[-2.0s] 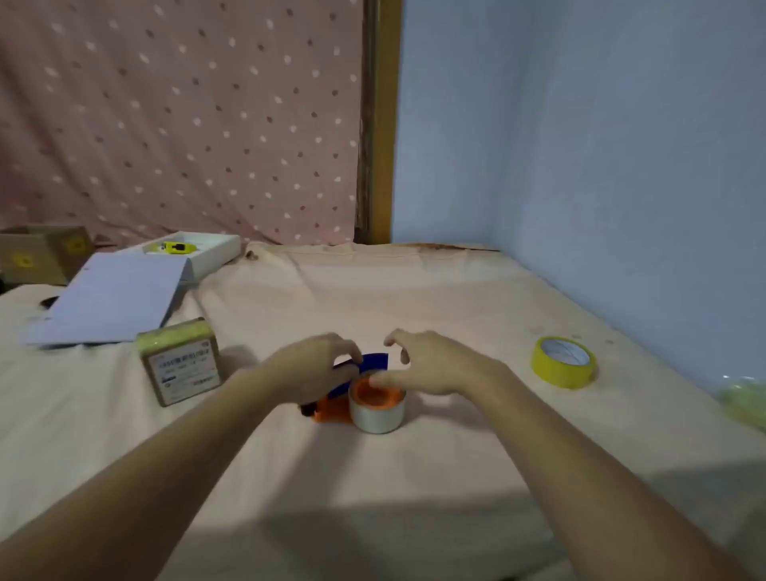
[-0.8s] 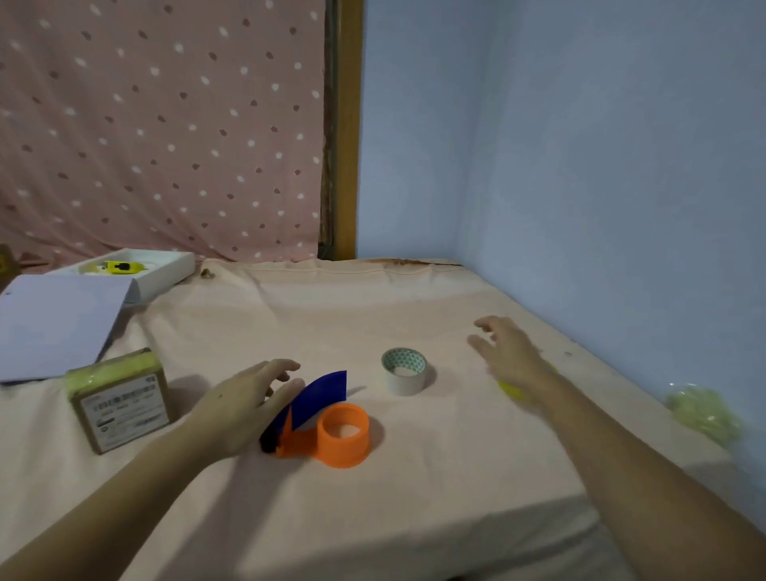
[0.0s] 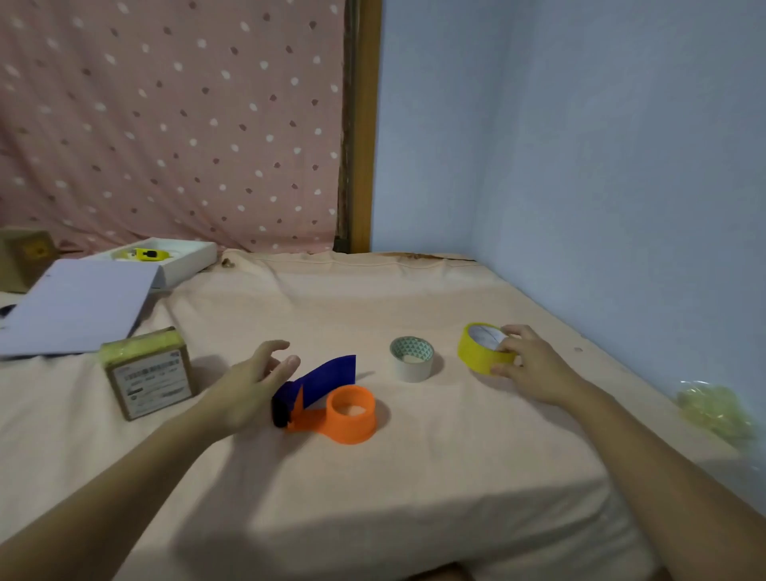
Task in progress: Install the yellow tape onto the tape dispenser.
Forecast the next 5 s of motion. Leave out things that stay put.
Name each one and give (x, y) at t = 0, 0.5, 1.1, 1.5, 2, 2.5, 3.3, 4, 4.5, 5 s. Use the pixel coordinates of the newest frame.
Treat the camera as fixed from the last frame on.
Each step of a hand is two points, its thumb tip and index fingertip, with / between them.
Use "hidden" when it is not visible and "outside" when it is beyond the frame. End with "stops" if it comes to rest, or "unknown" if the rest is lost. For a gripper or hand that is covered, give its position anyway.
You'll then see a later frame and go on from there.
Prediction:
yellow tape roll: (486, 349) (344, 375) (338, 401) (332, 395) (332, 396) (330, 408) (313, 407) stops
left hand: (299, 354)/(292, 344) (304, 423)/(298, 377) (314, 420)/(301, 379) (312, 425)/(293, 410) (326, 419)/(327, 424) (316, 428)/(317, 431) (280, 404)/(287, 374) (288, 411)/(302, 380) (313, 404)/(304, 384) (303, 400)/(295, 391)
right hand: (495, 373)/(496, 364) (370, 395)/(371, 379) (356, 417)/(362, 385) (339, 409)/(352, 395) (339, 415)/(358, 409) (343, 431)/(339, 385) (324, 403)/(330, 412) (324, 384)/(321, 390) (316, 399)/(320, 400) (309, 407)/(317, 399)

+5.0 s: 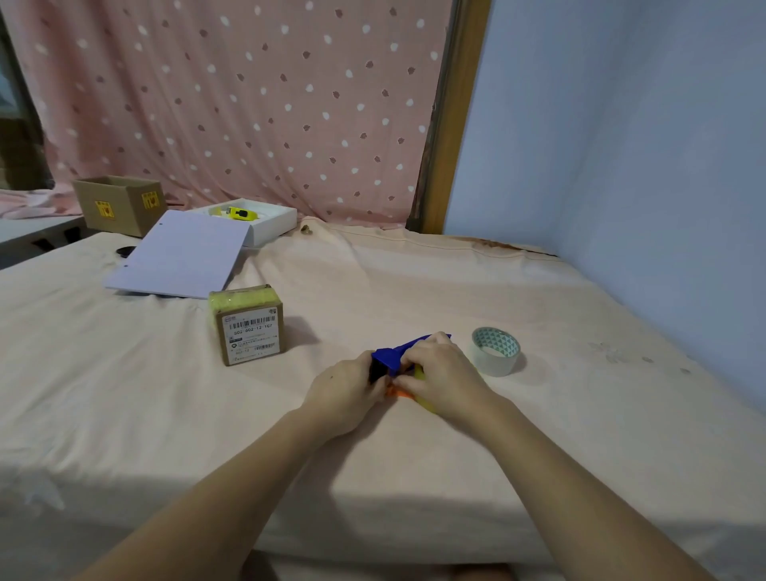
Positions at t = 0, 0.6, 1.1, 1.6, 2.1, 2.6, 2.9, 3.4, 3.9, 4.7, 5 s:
yellow tape roll: (424, 388) (438, 384) (433, 380) (436, 382) (444, 388) (442, 389) (442, 390) (451, 389) (455, 395) (454, 408) (435, 393)
blue and orange tape dispenser: (397, 364) (408, 369) (407, 369) (406, 370) (412, 373) (411, 373) (411, 374) (421, 373) (428, 372) (425, 383) (407, 367)
left hand: (385, 374)/(376, 364) (387, 376)/(379, 365) (395, 385)/(386, 350) (385, 377)/(371, 369) (385, 382)/(372, 377) (381, 383)/(380, 392) (376, 378)/(374, 387) (373, 379)/(373, 387) (368, 379)/(375, 378) (367, 384)/(380, 391) (355, 372)/(352, 363)
right hand: (392, 382)/(398, 376) (417, 393)/(407, 334) (412, 378)/(409, 338) (417, 391)/(411, 336) (430, 404)/(424, 345) (420, 405)/(421, 342) (425, 410)/(420, 344) (460, 379)/(453, 363) (471, 396)/(453, 350) (453, 381)/(446, 358) (432, 368)/(424, 335)

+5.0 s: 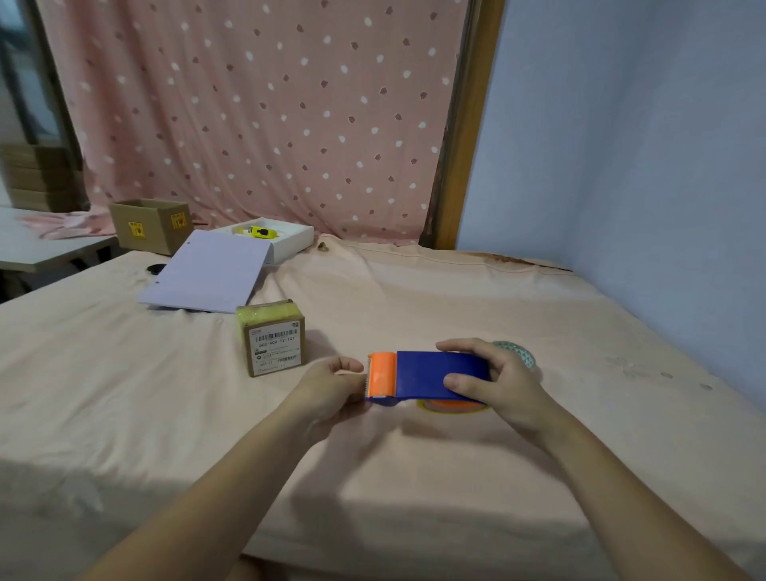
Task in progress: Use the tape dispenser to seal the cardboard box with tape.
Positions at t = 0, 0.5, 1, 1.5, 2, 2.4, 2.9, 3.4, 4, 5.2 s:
yellow tape roll: (452, 404) (379, 332) (354, 275) (334, 270) (316, 252) (313, 252) (328, 268) (332, 264) (405, 283) (506, 357)
blue and orange tape dispenser: (425, 379) (346, 305) (319, 262) (302, 260) (287, 251) (284, 252) (298, 269) (304, 266) (375, 278) (472, 339)
small cardboard box with label: (272, 338) (272, 338) (272, 338) (272, 338) (272, 338) (272, 338) (272, 338) (272, 338) (343, 354) (387, 367)
left hand: (374, 383)/(372, 375) (279, 300)/(254, 290) (231, 297)/(208, 289) (223, 295)/(198, 289) (215, 310)/(193, 307) (224, 320)/(209, 318) (235, 319)/(234, 325) (258, 294)/(230, 284) (345, 357)/(327, 313) (387, 373)/(373, 330)
right hand: (449, 379)/(441, 348) (355, 293)/(378, 306) (312, 245)/(343, 255) (303, 250)/(315, 255) (279, 240)/(298, 246) (271, 242)/(294, 253) (291, 261)/(312, 264) (292, 258)/(315, 262) (366, 265)/(385, 275) (465, 325)/(475, 340)

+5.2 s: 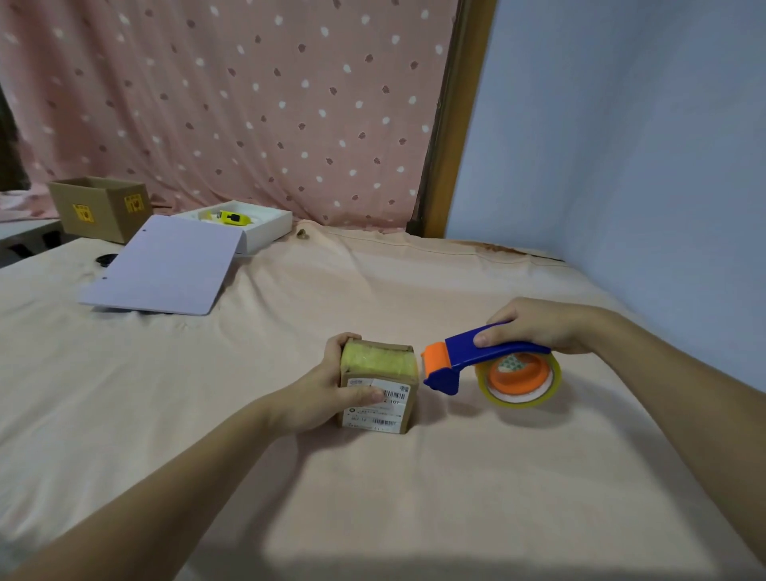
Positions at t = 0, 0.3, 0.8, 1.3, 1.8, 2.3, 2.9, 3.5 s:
yellow tape roll: (518, 375) (510, 377) (525, 390) (529, 405) (501, 366) (478, 373) (508, 406) (505, 416)
blue and orange tape dispenser: (479, 355) (472, 356) (491, 363) (494, 376) (464, 359) (449, 377) (477, 379) (477, 394)
left hand: (379, 394)/(361, 340) (379, 395)/(361, 340) (376, 399)/(363, 351) (376, 399)/(362, 350) (381, 400)/(363, 345) (383, 396)/(373, 352) (379, 393)/(371, 354) (386, 414)/(363, 354)
right hand: (471, 339)/(480, 352) (461, 344)/(473, 353) (490, 350)/(493, 362) (485, 363)/(496, 375) (438, 342)/(470, 348) (420, 366)/(453, 361) (475, 359)/(475, 370) (507, 340)/(502, 347)

